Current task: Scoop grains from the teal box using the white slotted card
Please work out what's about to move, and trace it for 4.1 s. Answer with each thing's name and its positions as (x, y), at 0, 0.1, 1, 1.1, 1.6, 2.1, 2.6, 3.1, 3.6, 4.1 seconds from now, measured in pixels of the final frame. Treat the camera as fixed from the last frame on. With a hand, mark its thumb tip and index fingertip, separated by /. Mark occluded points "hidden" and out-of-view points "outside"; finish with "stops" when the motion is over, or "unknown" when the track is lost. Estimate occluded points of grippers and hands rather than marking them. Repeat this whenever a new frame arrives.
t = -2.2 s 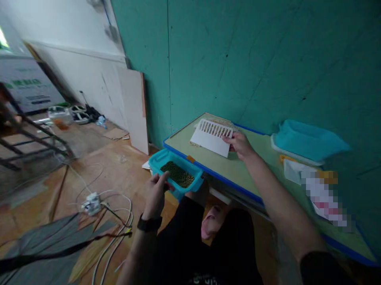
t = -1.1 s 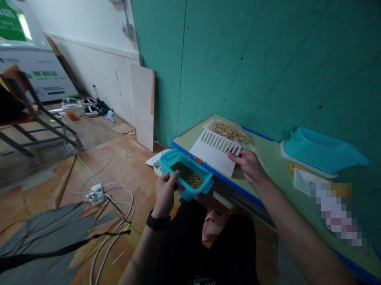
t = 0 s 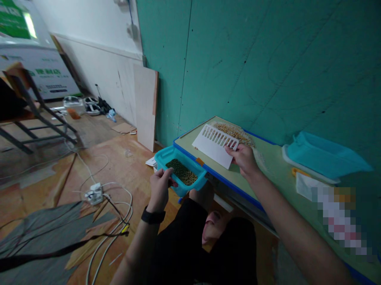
teal plastic box of beans: (182, 171) (182, 171) (194, 192) (193, 192) (195, 190) (195, 190) (198, 192) (207, 198) stops
white slotted card: (215, 146) (214, 149) (196, 144) (197, 143) (218, 144) (236, 147) (251, 145) (266, 155) (280, 161) (264, 174)
left hand: (174, 168)/(172, 176) (174, 169)/(171, 176) (182, 186)/(178, 198) (184, 187)/(179, 199) (184, 188)/(179, 200) (186, 189)/(181, 201) (188, 190)/(185, 201) (197, 196)/(192, 205) stops
right hand: (222, 147)/(225, 147) (222, 150)/(223, 150) (195, 158)/(184, 146) (192, 154)/(185, 145) (209, 150)/(205, 144) (233, 155)/(225, 146) (252, 156)/(248, 142) (273, 157)/(273, 145) (292, 164)/(294, 154) (284, 189)/(270, 177)

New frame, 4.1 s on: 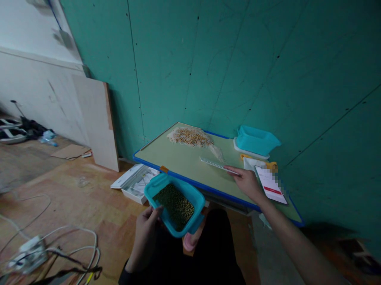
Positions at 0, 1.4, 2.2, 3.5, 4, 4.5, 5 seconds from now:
teal plastic box of beans: (175, 203) (175, 204) (179, 196) stops
white slotted card: (219, 166) (232, 151) (213, 146) (206, 144) (204, 143) (202, 144) (200, 145)
left hand: (163, 205)/(160, 217) (163, 205)/(162, 216) (172, 195)/(170, 207) (175, 200)/(172, 214) stops
right hand: (233, 174)/(223, 167) (236, 151)/(236, 151) (217, 145)/(217, 143) (212, 144)/(212, 143) (210, 145)/(209, 143) (209, 145)/(208, 144) (207, 145)/(206, 144)

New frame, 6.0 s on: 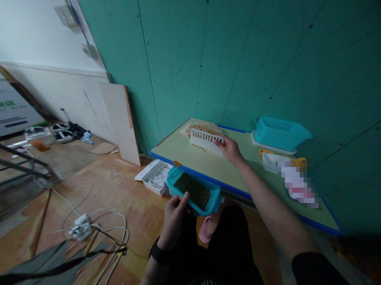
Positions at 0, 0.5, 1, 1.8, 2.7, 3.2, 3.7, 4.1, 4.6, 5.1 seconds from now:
teal plastic box of beans: (193, 190) (193, 191) (193, 191) (193, 190) (192, 190) (190, 189) (183, 186) stops
white slotted card: (207, 142) (204, 143) (203, 144) (207, 146) (222, 153) (216, 157) (202, 169) (211, 148) (205, 165) (213, 133)
left hand: (187, 194)/(187, 206) (187, 194)/(187, 206) (187, 194)/(186, 206) (187, 194)/(187, 206) (185, 192)/(186, 202) (182, 187)/(181, 198) (175, 183)/(174, 194) (174, 183)/(173, 195) (176, 185)/(176, 197) (178, 187)/(178, 199)
right hand: (214, 141)/(213, 139) (211, 142)/(211, 141) (211, 144)/(210, 142) (214, 146)/(214, 145) (232, 154)/(232, 153) (226, 159)/(224, 157) (215, 171)/(212, 169) (220, 149)/(220, 147) (218, 168)/(215, 165) (220, 133)/(221, 134)

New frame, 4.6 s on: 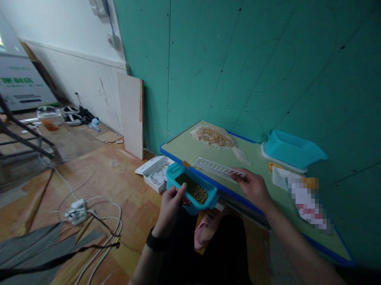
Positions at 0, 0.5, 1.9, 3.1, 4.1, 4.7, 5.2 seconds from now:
teal plastic box of beans: (192, 188) (193, 188) (193, 189) (193, 189) (190, 187) (190, 186) (185, 183)
white slotted card: (217, 169) (226, 139) (226, 142) (219, 143) (212, 149) (226, 164) (216, 164)
left hand: (186, 185)/(183, 197) (187, 187)/(184, 199) (187, 190)/(185, 201) (186, 190)/(184, 201) (183, 185)/(180, 195) (184, 183)/(180, 194) (177, 179)/(174, 189)
right hand: (231, 175)/(227, 171) (234, 140)/(234, 141) (233, 141)/(232, 142) (227, 143)/(227, 143) (221, 149)/(219, 148) (236, 170)/(234, 168) (227, 172)/(223, 168)

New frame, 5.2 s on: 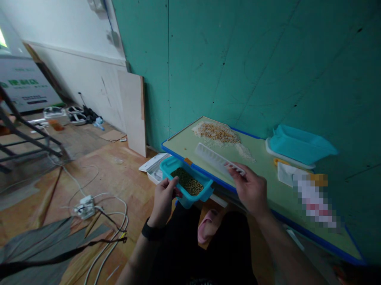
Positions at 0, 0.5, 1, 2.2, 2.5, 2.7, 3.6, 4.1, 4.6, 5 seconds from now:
teal plastic box of beans: (187, 180) (174, 174) (192, 189) (197, 193) (198, 193) (198, 193) (200, 190) stops
white slotted card: (218, 161) (193, 155) (189, 150) (215, 142) (223, 142) (233, 141) (240, 143) (238, 139) (236, 140) (233, 139)
left hand: (179, 176)/(176, 186) (167, 172)/(164, 180) (183, 185)/(180, 196) (190, 192)/(187, 204) (191, 193)/(188, 202) (190, 193)/(186, 204) (196, 186)/(190, 199) (196, 185)/(191, 196) (197, 188)/(191, 201) (195, 189)/(191, 201)
right hand: (229, 169)/(226, 165) (203, 161)/(199, 157) (196, 162)/(187, 152) (212, 151)/(207, 141) (226, 151)/(223, 137) (235, 150)/(235, 137) (246, 142)/(245, 140) (244, 137)/(243, 140) (241, 142)/(241, 144) (237, 141)/(238, 143)

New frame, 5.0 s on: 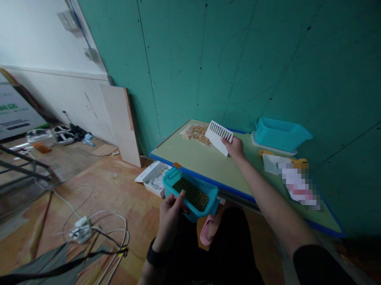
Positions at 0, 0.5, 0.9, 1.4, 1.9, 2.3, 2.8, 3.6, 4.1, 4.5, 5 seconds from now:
white slotted card: (218, 138) (218, 138) (214, 137) (206, 134) (202, 134) (202, 137) (201, 138) (218, 145) (216, 146) stops
right hand: (222, 139)/(224, 141) (223, 141)/(224, 141) (218, 139)/(220, 139) (211, 137)/(212, 135) (207, 138)/(208, 135) (208, 141)/(208, 139) (207, 144)/(208, 143) (224, 149)/(226, 149) (223, 150)/(224, 150) stops

